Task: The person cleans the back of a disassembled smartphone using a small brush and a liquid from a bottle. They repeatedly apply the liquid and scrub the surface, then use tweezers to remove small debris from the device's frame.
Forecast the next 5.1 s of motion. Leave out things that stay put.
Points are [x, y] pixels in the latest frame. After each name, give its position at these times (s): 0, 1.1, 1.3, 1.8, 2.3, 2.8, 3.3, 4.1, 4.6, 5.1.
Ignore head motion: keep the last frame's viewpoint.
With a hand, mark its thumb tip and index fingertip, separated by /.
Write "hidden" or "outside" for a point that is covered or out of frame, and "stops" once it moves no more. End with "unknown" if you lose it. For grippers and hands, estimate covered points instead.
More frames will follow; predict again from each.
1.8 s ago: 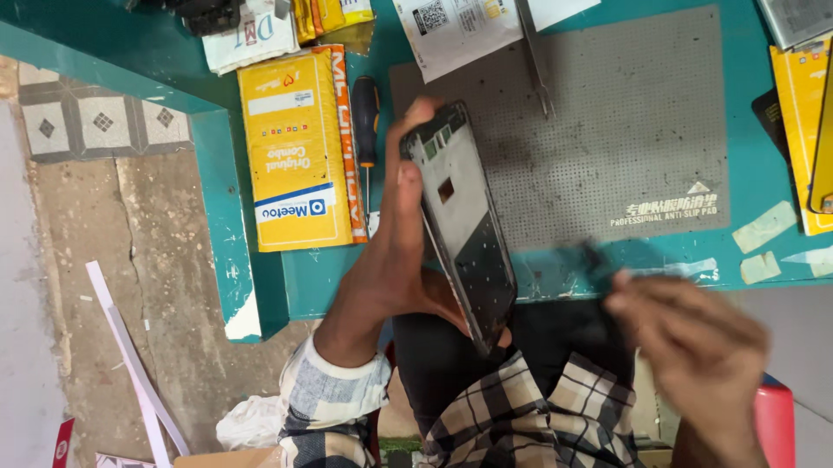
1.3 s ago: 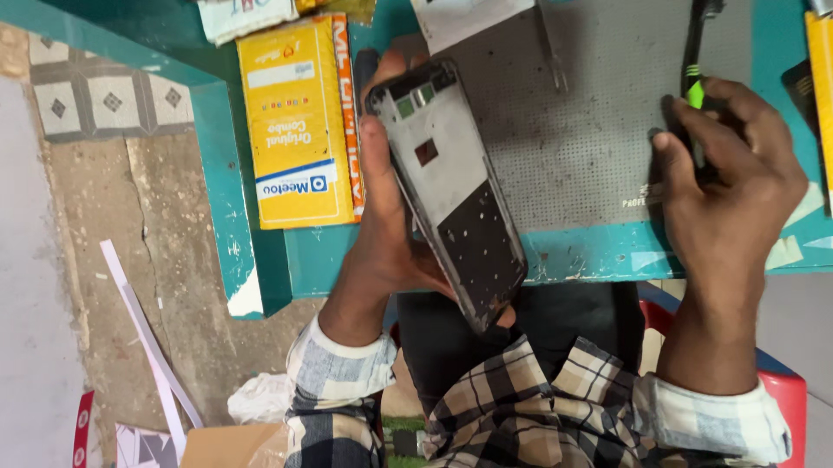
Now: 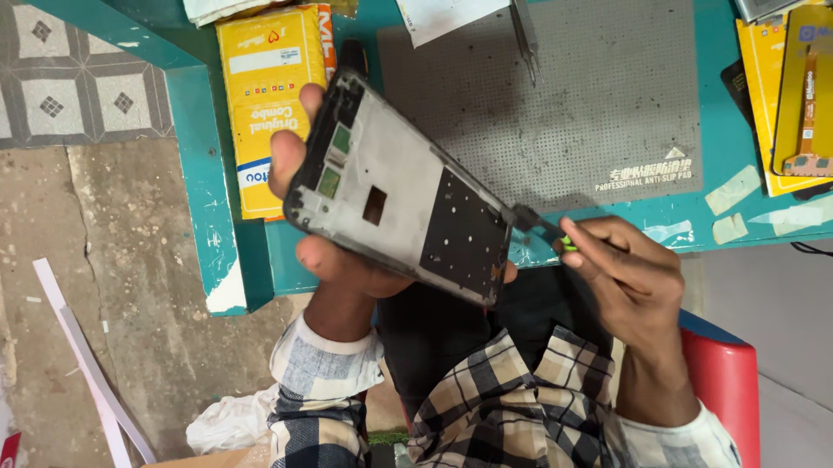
disassembled smartphone: [401, 198] [393, 204] [393, 204] [400, 202] [408, 208] [436, 226] [442, 204] [496, 241] [450, 206] [415, 192]
green and black toothbrush: [568, 243] [697, 132] [742, 119] stops
dark bottle with white label: hidden hidden hidden hidden hidden hidden hidden [723, 35] [675, 115] [615, 122]
left hand: [305, 250]/[284, 149] [263, 268]/[283, 142] [256, 267]/[284, 144] [268, 261]/[306, 138] [326, 296]/[290, 170] [442, 314]/[304, 159] [366, 237]/[405, 136] [484, 298]/[424, 210] [443, 262]/[355, 167] [422, 267]/[278, 152]
right hand: [567, 257]/[569, 226] [673, 165]/[712, 115] [625, 186]/[683, 132] [538, 266]/[528, 202] [535, 247]/[524, 206] [539, 216]/[528, 177] [636, 118]/[652, 95] [672, 58]/[736, 25] [635, 138]/[719, 71] [580, 143]/[626, 83]

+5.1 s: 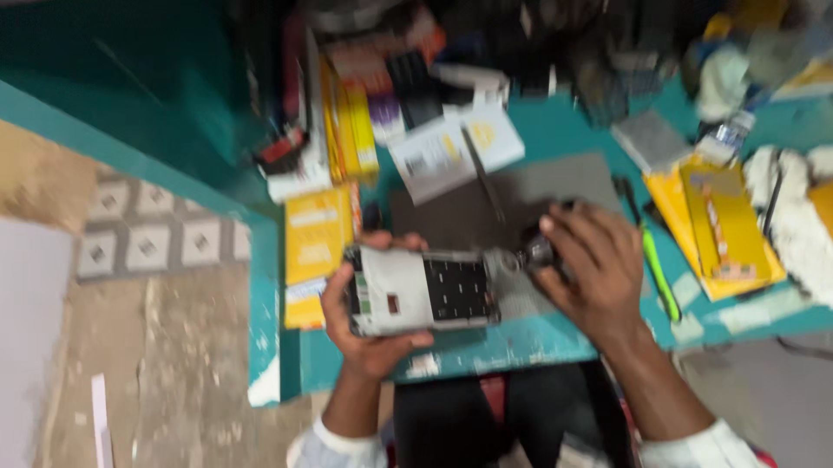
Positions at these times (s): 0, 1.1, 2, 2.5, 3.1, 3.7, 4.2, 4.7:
disassembled smartphone: [422, 289] [426, 310] [422, 305] [447, 290] [458, 289] [459, 286] [463, 287] [470, 288]
dark bottle with white label: [557, 247] [538, 238] [536, 241] [578, 220] [607, 172] [594, 180] [594, 180] hidden
metal tweezers: [482, 172] [482, 172] [482, 172] [482, 172] [482, 172] [496, 188] [562, 217] [556, 237]
left hand: [432, 345]/[346, 266] [444, 367]/[363, 298] [441, 362]/[358, 293] [469, 343]/[404, 265] [480, 329]/[442, 256] [483, 328]/[448, 254] [484, 327]/[463, 263] [483, 334]/[457, 259]
right hand: [540, 263]/[548, 222] [534, 257]/[537, 236] [531, 260]/[535, 241] [552, 240]/[599, 205] [584, 177]/[623, 158] [476, 209]/[499, 199] [527, 243]/[540, 219] [492, 270]/[515, 248]

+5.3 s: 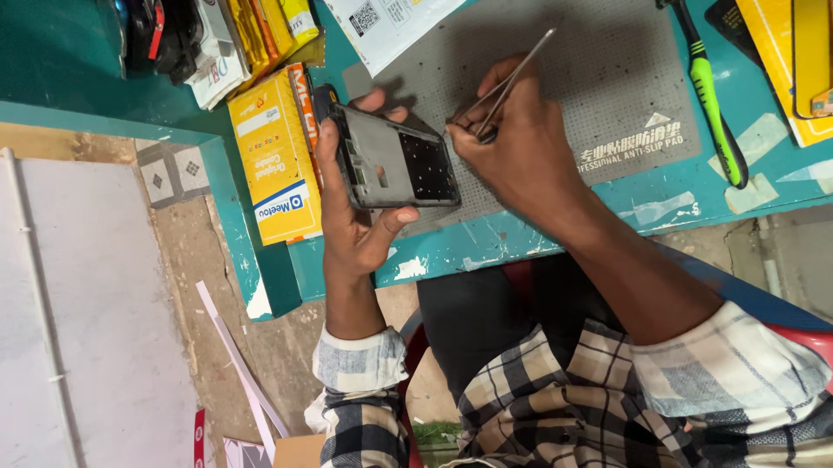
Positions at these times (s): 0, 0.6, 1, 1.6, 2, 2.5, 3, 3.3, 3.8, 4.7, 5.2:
disassembled smartphone: [396, 159] [395, 161] [395, 163] [404, 164] [407, 165] [411, 176] stops
right hand: [454, 128]/[485, 87] [454, 130]/[484, 90] [452, 131]/[481, 96] [451, 132]/[475, 94] [456, 138]/[478, 101] [460, 140]/[480, 102] [453, 135]/[475, 100] [455, 137]/[476, 100] [457, 147]/[479, 107] [454, 139]/[473, 106] [455, 133]/[474, 100]

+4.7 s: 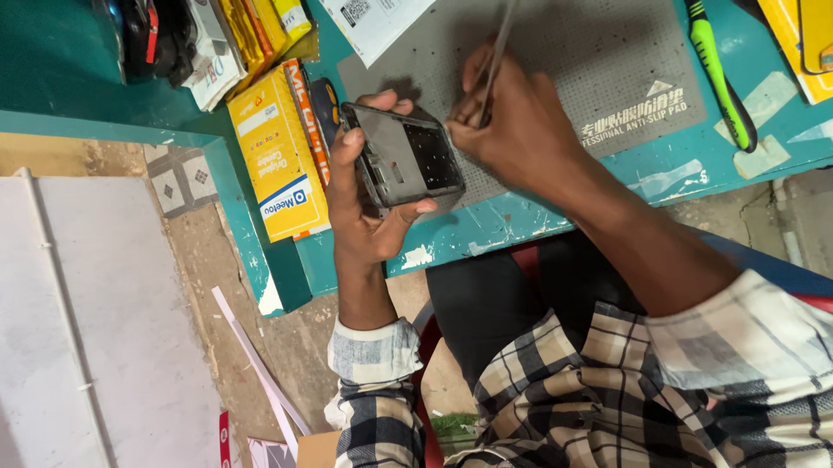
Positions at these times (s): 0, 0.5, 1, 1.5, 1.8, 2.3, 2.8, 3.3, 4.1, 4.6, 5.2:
disassembled smartphone: [404, 156] [405, 158] [403, 157] [402, 152] [393, 142] [381, 103] [372, 108] [370, 112] [370, 111] [374, 113] [379, 117]
metal tweezers: [495, 62] [489, 60] [491, 61] [488, 59] [490, 55] [518, 45] [507, 48] [497, 53] [485, 60] stops
left hand: [441, 211]/[365, 137] [444, 212]/[368, 139] [440, 209]/[360, 135] [438, 208]/[357, 132] [428, 199]/[343, 115] [388, 133]/[317, 28] [375, 145]/[307, 43] [370, 154]/[304, 50] [378, 154]/[308, 48] [380, 156]/[314, 51] [391, 166]/[320, 54]
right hand: [452, 122]/[469, 87] [454, 117]/[470, 82] [451, 119]/[466, 86] [448, 114]/[465, 81] [446, 111]/[469, 72] [469, 100]/[476, 73] [459, 102]/[478, 66] [450, 106]/[471, 69] [448, 118]/[465, 82] stops

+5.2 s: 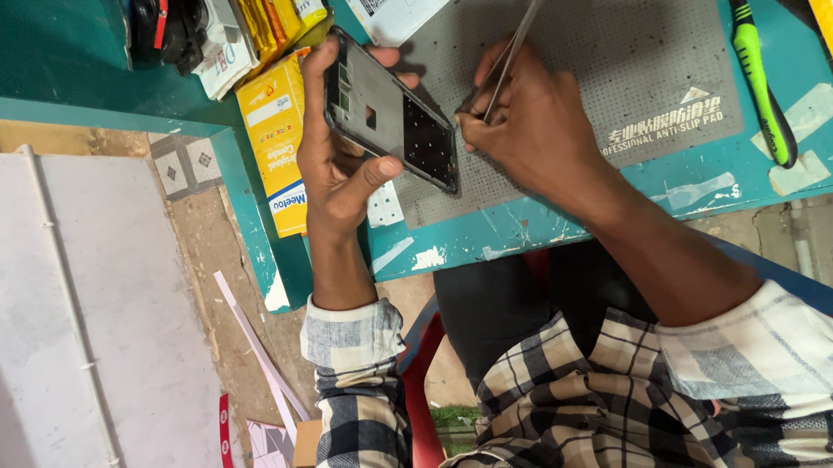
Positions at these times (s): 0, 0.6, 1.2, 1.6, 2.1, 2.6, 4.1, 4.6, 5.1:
disassembled smartphone: [392, 114] [393, 117] [285, 133] [296, 149] [295, 150] [292, 143] [309, 142] [304, 144] [313, 144]
green and black toothbrush: [748, 52] [748, 52] [748, 52] [748, 52] [748, 52] hidden [485, 176] [497, 171] [457, 156]
metal tweezers: [506, 61] [515, 59] [547, 26] [511, 28] stops
left hand: [403, 167]/[331, 44] [404, 171]/[335, 52] [219, 162]/[256, 63] [222, 162]/[283, 82] [227, 171]/[292, 81] [227, 165]/[294, 76] [249, 149]/[292, 91] [244, 148]/[278, 101] [253, 139]/[292, 97]
right hand: [459, 115]/[482, 78] [465, 109]/[488, 74] [540, 34]/[556, 6] outside [585, 30]/outside outside [454, 175]/[434, 178] [471, 174]/[456, 172] [440, 171]/[425, 181]

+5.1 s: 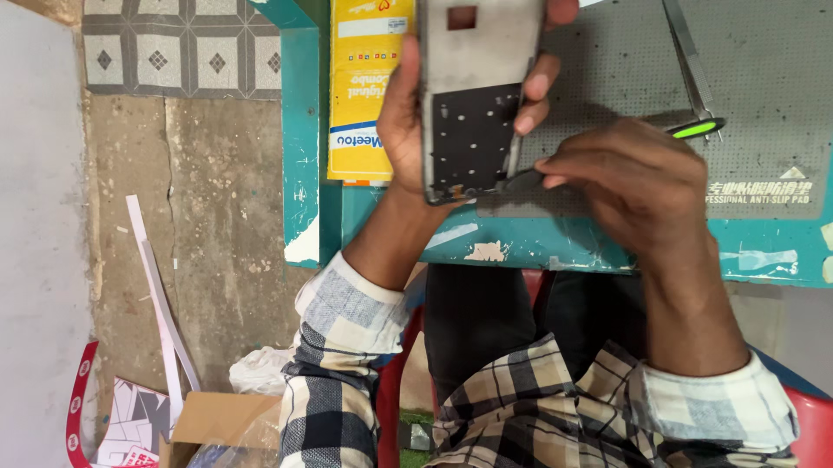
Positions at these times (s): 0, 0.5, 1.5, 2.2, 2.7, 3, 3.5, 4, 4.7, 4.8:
disassembled smartphone: [476, 75] [475, 62] [487, 61] [542, 108] [544, 181] [545, 198] [555, 202] [567, 201] [563, 206] [560, 205]
green and black toothbrush: [612, 151] [610, 154] [659, 148] outside stops
left hand: [397, 37]/[493, 11] [397, 20]/[481, 3] [414, 23]/outside [488, 114]/[583, 22] [506, 204]/[614, 65] [513, 215]/[621, 63] [525, 208]/[604, 65] [531, 198]/[596, 76] [535, 213]/[577, 81] [530, 215]/[576, 80]
right hand: [553, 161]/[547, 164] [553, 163]/[539, 181] [595, 138]/[565, 155] [617, 182]/[615, 142] [577, 234]/[567, 215] [574, 251]/[566, 237] [579, 266]/[576, 257] [593, 281]/[591, 263] [612, 267]/[600, 265] [609, 265]/[598, 263]

